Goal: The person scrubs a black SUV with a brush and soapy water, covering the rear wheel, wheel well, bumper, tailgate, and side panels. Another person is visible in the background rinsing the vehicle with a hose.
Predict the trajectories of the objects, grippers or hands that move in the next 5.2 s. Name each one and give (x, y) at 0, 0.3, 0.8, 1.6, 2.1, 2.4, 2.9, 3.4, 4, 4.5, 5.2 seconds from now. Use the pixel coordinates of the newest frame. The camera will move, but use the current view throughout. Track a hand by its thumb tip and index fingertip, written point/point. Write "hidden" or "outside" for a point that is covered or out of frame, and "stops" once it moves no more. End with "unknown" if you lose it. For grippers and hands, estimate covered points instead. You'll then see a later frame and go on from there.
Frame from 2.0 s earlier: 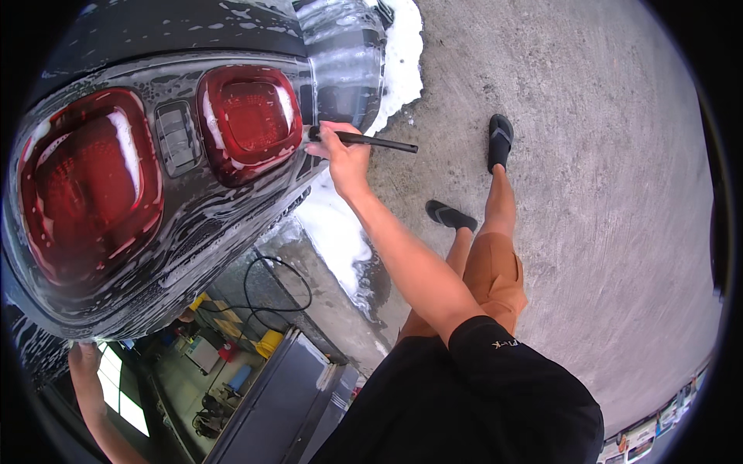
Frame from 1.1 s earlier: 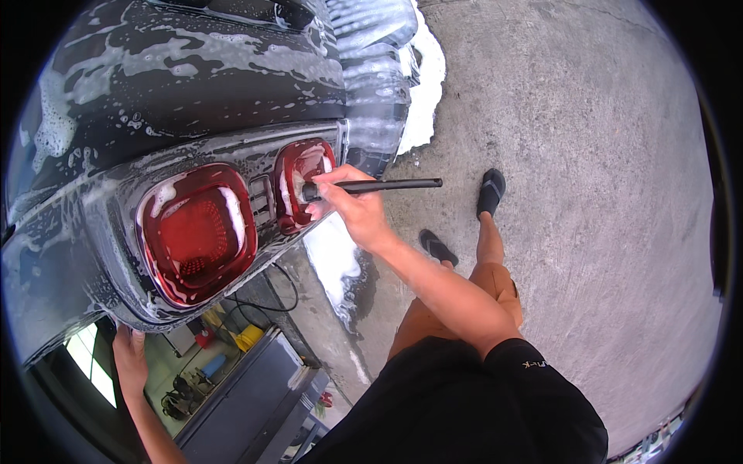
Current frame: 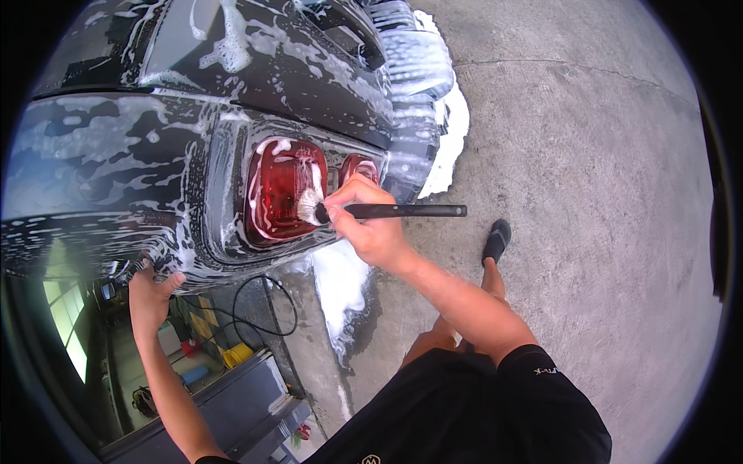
black detailing brush: (383, 211) (373, 225) (419, 87) outside hidden hidden hidden hidden hidden outside outside
left hand: (183, 271)/(158, 264) (177, 251)/(165, 261) (187, 237)/(172, 251) (236, 218)/(196, 246) (155, 176)/(129, 222) outside/(171, 12) unknown
right hand: (333, 212)/(333, 206) (330, 223)/(326, 215) (391, 82)/(388, 77) outside unknown

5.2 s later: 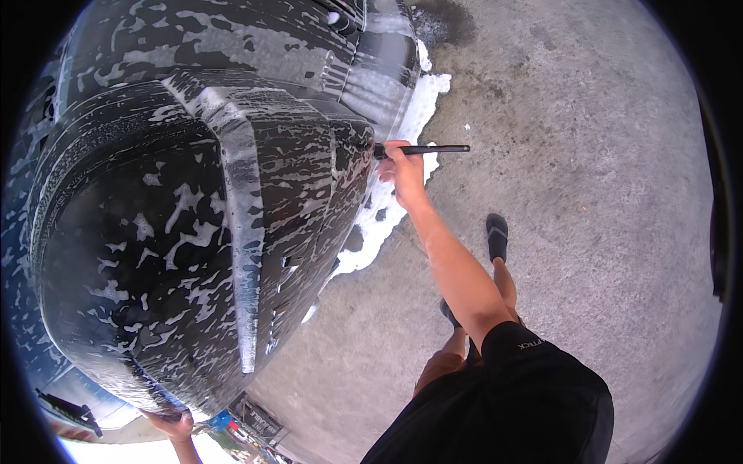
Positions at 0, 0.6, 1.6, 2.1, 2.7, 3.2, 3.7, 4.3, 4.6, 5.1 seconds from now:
black detailing brush: (420, 150) (418, 174) (310, 368) (289, 393) (325, 359) (352, 326) (343, 336) (369, 291) (361, 232) (397, 229)
left hand: (183, 412)/(133, 401) (188, 412)/(122, 386) (184, 400)/(145, 398) (180, 397)/(143, 394) (183, 403)/(144, 398) (183, 404)/(145, 397) (180, 416)/(146, 399) stops
right hand: (391, 147)/(386, 145) (373, 161)/(366, 152) (283, 369)/(280, 365) (270, 390)/(265, 386) (289, 353)/(284, 347) (305, 315)/(299, 303) (299, 327)/(296, 313) (301, 293)/(296, 280) (333, 245)/(334, 234) (348, 227)/(339, 214)

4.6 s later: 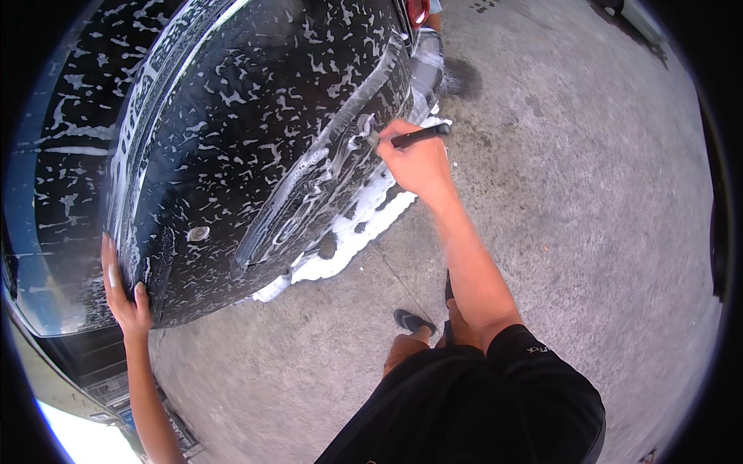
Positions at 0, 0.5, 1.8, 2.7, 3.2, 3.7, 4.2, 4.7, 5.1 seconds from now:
black detailing brush: (411, 138) (428, 154) hidden hidden (28, 307) (27, 199) hidden (90, 308) (91, 214)
left hand: (137, 280)/(109, 242) (141, 280)/(113, 243) (186, 384)/(179, 378) (206, 362)/(211, 366) (128, 255)/(126, 248) (96, 229)/(92, 218) (110, 206)/(98, 193) (111, 198)/(97, 187) (110, 197)/(101, 187)

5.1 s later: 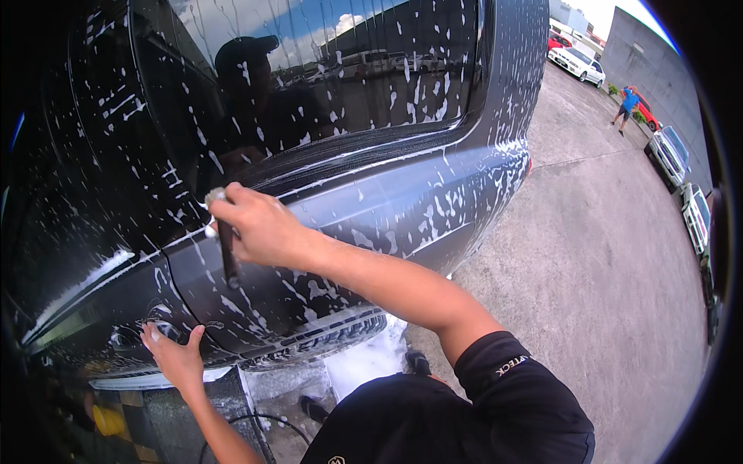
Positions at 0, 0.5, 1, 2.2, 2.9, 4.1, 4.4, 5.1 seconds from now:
black detailing brush: (226, 240) (298, 259) (488, 253) (486, 263) (441, 284) (532, 268) (469, 170) (132, 265)
fuel filler door: (439, 253) (439, 253) (439, 253) (443, 333) (443, 337) (419, 264) stops
left hand: (196, 333)/(149, 328) (179, 336)/(142, 330) (171, 339)/(135, 334) (462, 363)/(463, 350) (455, 369)/(461, 351) (444, 268)/(450, 243) (322, 317)/(319, 300) (156, 360)/(139, 344)
right hand: (238, 216)/(234, 205) (294, 229)/(286, 213) (497, 228)/(505, 224) (454, 261)/(455, 260) (423, 275)/(426, 272) (513, 253)/(514, 250) (434, 162)/(433, 155) (118, 267)/(120, 257)

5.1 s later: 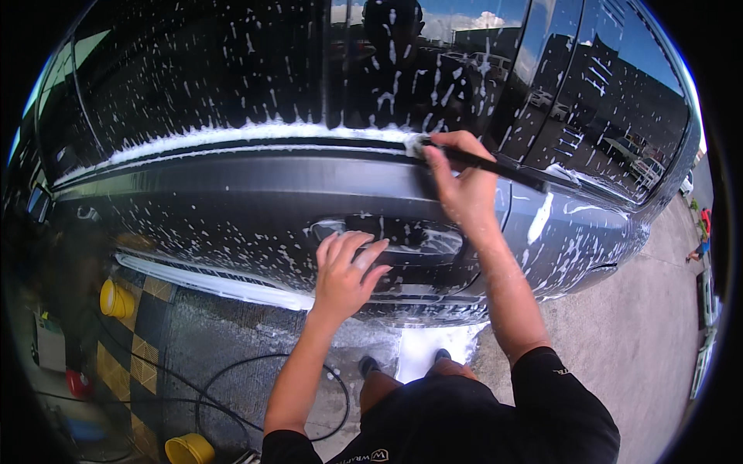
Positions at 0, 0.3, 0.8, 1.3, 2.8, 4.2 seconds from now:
black detailing brush: (482, 164) (457, 133) (366, 148) (208, 122) (490, 207) (437, 191)
left hand: (384, 269)/(382, 243) (388, 269)/(386, 242) (368, 273)/(373, 243) (156, 211)/(130, 185) (83, 396)/outside (95, 263)/(120, 225)
right hand: (443, 150)/(450, 143) (404, 129)/(407, 123) (335, 131)/(343, 118) (192, 134)/(199, 126) (449, 163)/(456, 161) (396, 154)/(407, 148)

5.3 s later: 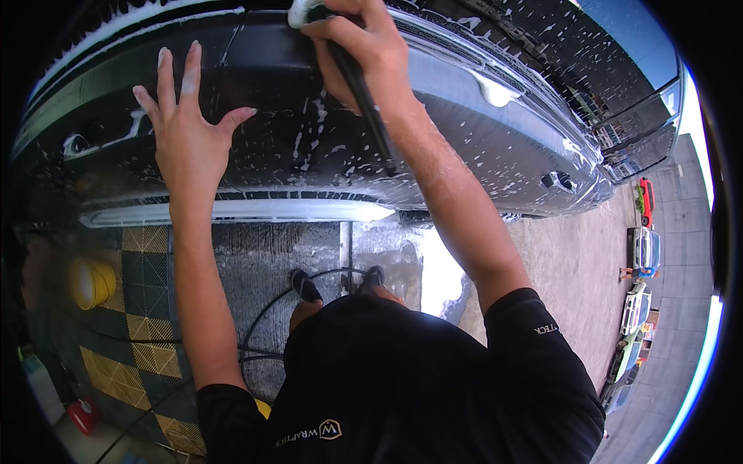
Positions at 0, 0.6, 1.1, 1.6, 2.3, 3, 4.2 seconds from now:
black detailing brush: (352, 79) outside (588, 160) (564, 184) (588, 181) (555, 227) (575, 185)
left hand: (250, 105)/(209, 42) (205, 109)/(150, 56) (183, 106)/(139, 65) (443, 137)/(446, 102) (553, 199)/(553, 187) (553, 200)/(554, 184) (511, 191)/(515, 178)
right hand: (347, 41)/(346, 25) outside (570, 137)/(570, 134) (557, 177)/(559, 182) (581, 186)/(584, 185) (561, 207)/(557, 208) (567, 179)/(567, 182)

